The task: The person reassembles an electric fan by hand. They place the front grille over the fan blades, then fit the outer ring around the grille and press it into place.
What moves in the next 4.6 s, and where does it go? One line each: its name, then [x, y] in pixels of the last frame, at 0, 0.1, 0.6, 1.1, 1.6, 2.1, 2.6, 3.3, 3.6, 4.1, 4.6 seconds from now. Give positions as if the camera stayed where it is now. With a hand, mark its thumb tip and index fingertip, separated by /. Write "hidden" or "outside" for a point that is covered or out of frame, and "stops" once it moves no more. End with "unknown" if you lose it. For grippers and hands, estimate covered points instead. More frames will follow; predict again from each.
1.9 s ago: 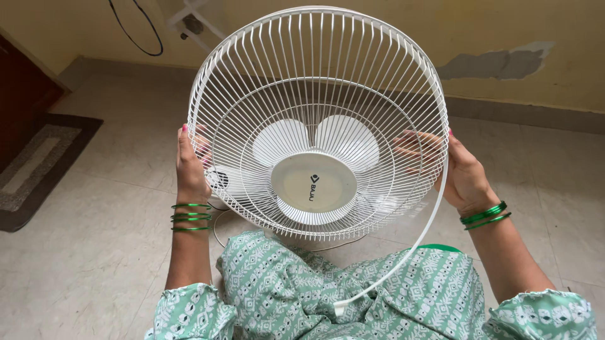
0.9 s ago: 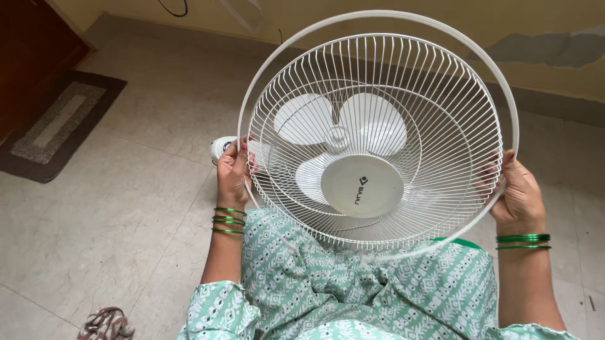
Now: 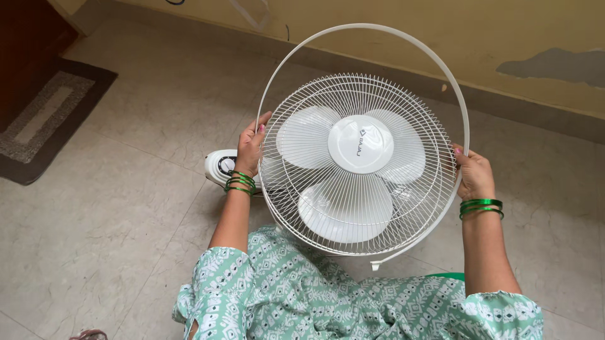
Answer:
white plastic outer ring: [362, 144] [362, 142] [362, 144] [364, 145] [364, 148] [364, 162] [362, 170] stops
left hand: [264, 127]/[269, 115] [267, 125]/[272, 113] [270, 127]/[275, 117] [269, 131]/[273, 119] [268, 133]/[271, 120] [260, 155]/[259, 138] [259, 164]/[259, 148] [265, 164]/[264, 150] [265, 160]/[266, 148] [267, 155]/[268, 143] [266, 155]/[270, 145]
right hand: [457, 149]/[450, 146] [454, 149]/[447, 146] [453, 147]/[443, 147] [454, 148]/[449, 148] [456, 151]/[449, 151] [463, 161]/[465, 144] [460, 168]/[460, 154] [457, 169]/[456, 157] [456, 169]/[456, 158] [458, 170]/[458, 159] [458, 170]/[457, 163]

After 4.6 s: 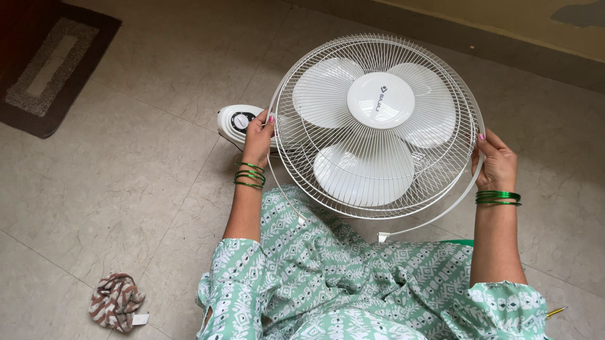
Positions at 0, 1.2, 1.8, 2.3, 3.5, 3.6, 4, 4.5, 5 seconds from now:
white wire front fan grille: [379, 117] [378, 116] [378, 117] [375, 117] [384, 122] [389, 123] stops
white plastic outer ring: [375, 137] [374, 140] [371, 135] [369, 138] [383, 132] [389, 134] [392, 128] stops
left hand: [275, 117]/[278, 107] [273, 119]/[275, 106] [270, 123]/[274, 113] [271, 123]/[274, 112] [280, 139]/[276, 129] [284, 144]/[279, 134] [304, 165]/[292, 152] [329, 192]/[324, 188] [329, 192]/[336, 192]
right hand: [481, 135]/[480, 127] [480, 138]/[479, 129] [482, 145]/[480, 136] [478, 144]/[478, 136] [473, 164]/[472, 160] [472, 167]/[471, 163] [462, 176]/[461, 174] [432, 196]/[431, 196] [389, 207]/[391, 206]

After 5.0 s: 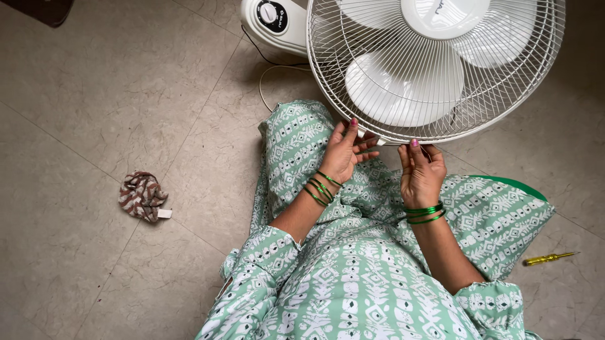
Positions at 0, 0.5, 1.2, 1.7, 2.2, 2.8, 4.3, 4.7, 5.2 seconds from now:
white wire front fan grille: [438, 40] [436, 39] [435, 33] [435, 34] [435, 31] [430, 31] [421, 36] stops
white plastic outer ring: [436, 45] [434, 43] [433, 38] [433, 38] [433, 37] [427, 37] [418, 42] stops
left hand: [353, 123]/[360, 124] [354, 125]/[362, 130] [356, 126]/[362, 132] [356, 124]/[362, 133] [355, 124]/[362, 128] [355, 123]/[363, 127] [365, 132]/[363, 130] [370, 132]/[365, 132] [371, 133]/[369, 132]
right hand: [418, 143]/[420, 144] [407, 142]/[406, 142] [405, 142]/[407, 143] [403, 144]/[405, 143] [403, 140]/[408, 138] [395, 140]/[402, 139] [402, 140]/[402, 138] [442, 137]/[447, 126] [462, 128]/[469, 125]

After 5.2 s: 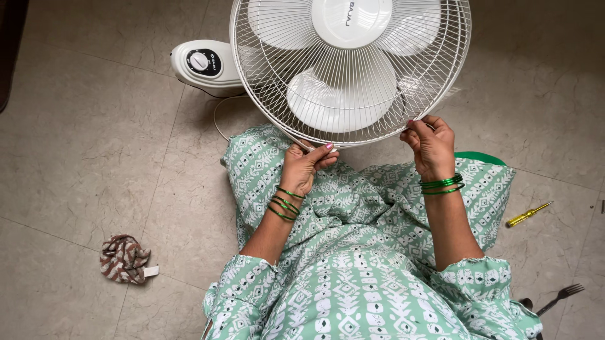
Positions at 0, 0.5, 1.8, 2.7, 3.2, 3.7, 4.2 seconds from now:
white wire front fan grille: [351, 42] [350, 36] [347, 30] [357, 34] [358, 41] [363, 39] [351, 35]
left hand: [327, 145]/[325, 144] [324, 143]/[314, 147] [321, 147]/[311, 151] [329, 150]/[315, 156] [330, 152]/[316, 159] stops
right hand: [413, 120]/[418, 115] [449, 100]/[443, 97] [470, 38]/[464, 35] [398, 33]/[425, 5] [351, 33]/[355, 2] outside [437, 31]/[440, 25]

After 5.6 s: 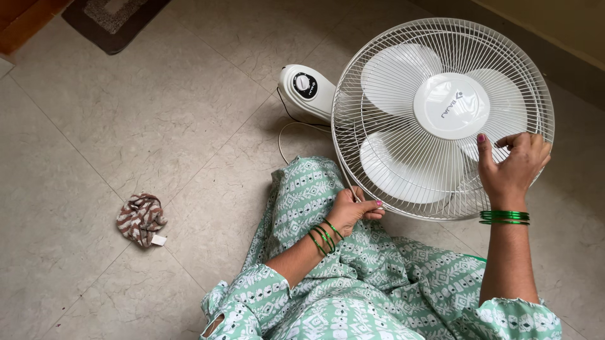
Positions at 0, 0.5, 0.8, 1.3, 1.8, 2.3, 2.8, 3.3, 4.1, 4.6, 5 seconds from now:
white wire front fan grille: [446, 114] [445, 117] [444, 116] [446, 114] [446, 115] [437, 109] [439, 109] [438, 111] [429, 120] [427, 118] [434, 143]
white plastic outer ring: [441, 121] [439, 125] [440, 123] [441, 124] [442, 125] [432, 119] [434, 119] [434, 119] [419, 134] [420, 133] [427, 153]
white fan body with blades and rear guard: [425, 122] [425, 122] [425, 122] [425, 122] [425, 122] [425, 122] [425, 122] [425, 122] [425, 122] [417, 119] [421, 146]
left hand: [377, 200]/[363, 201] [377, 199]/[362, 200] [376, 199]/[363, 201] [382, 197]/[367, 199] [384, 198]/[370, 201] [377, 196]/[363, 198] [380, 197]/[367, 199] [380, 199]/[370, 200] [304, 84]/[299, 89] [362, 37]/[370, 44] [369, 62]/[377, 71]
right hand: [482, 147]/[501, 155] [483, 147]/[500, 154] [481, 147]/[499, 153] [482, 136]/[502, 147] [483, 136]/[505, 145] [554, 155]/[547, 152] [542, 151]/[540, 144] [544, 149]/[539, 144] [538, 150]/[531, 148] [542, 142]/[534, 138] [549, 163]/[543, 161]

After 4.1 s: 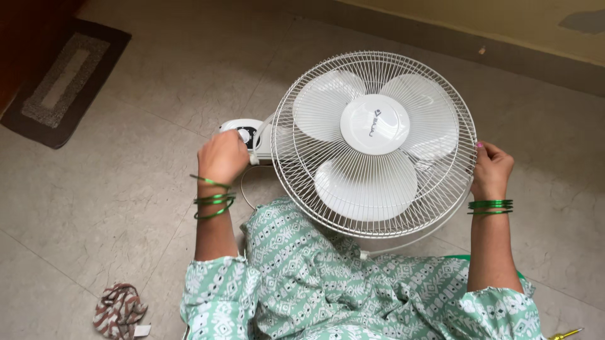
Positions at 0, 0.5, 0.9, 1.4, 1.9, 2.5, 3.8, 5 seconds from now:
white wire front fan grille: [374, 137] [370, 138] [383, 161] [387, 170] [389, 165] [388, 169] [396, 178] [392, 182]
white plastic outer ring: [364, 159] [368, 154] [380, 172] [392, 176] [399, 161] [394, 169] [404, 166] [388, 194]
white fan body with blades and rear guard: [365, 144] [360, 143] [372, 166] [377, 176] [378, 173] [376, 176] [383, 181] [383, 181]
left hand: [239, 143]/[237, 148] [289, 78]/[299, 81] [301, 100]/[312, 104] [309, 106]/[318, 110] [310, 104]/[321, 111] [312, 106]/[324, 109] [372, 70]/[386, 50] [352, 86]/[360, 85]
right hand: [478, 144]/[472, 143] [478, 137]/[471, 134] [491, 155]/[486, 152] [504, 170]/[498, 172] [518, 164]/[512, 164] [508, 162]/[505, 162] [519, 166]/[514, 164] [501, 165]/[498, 155]

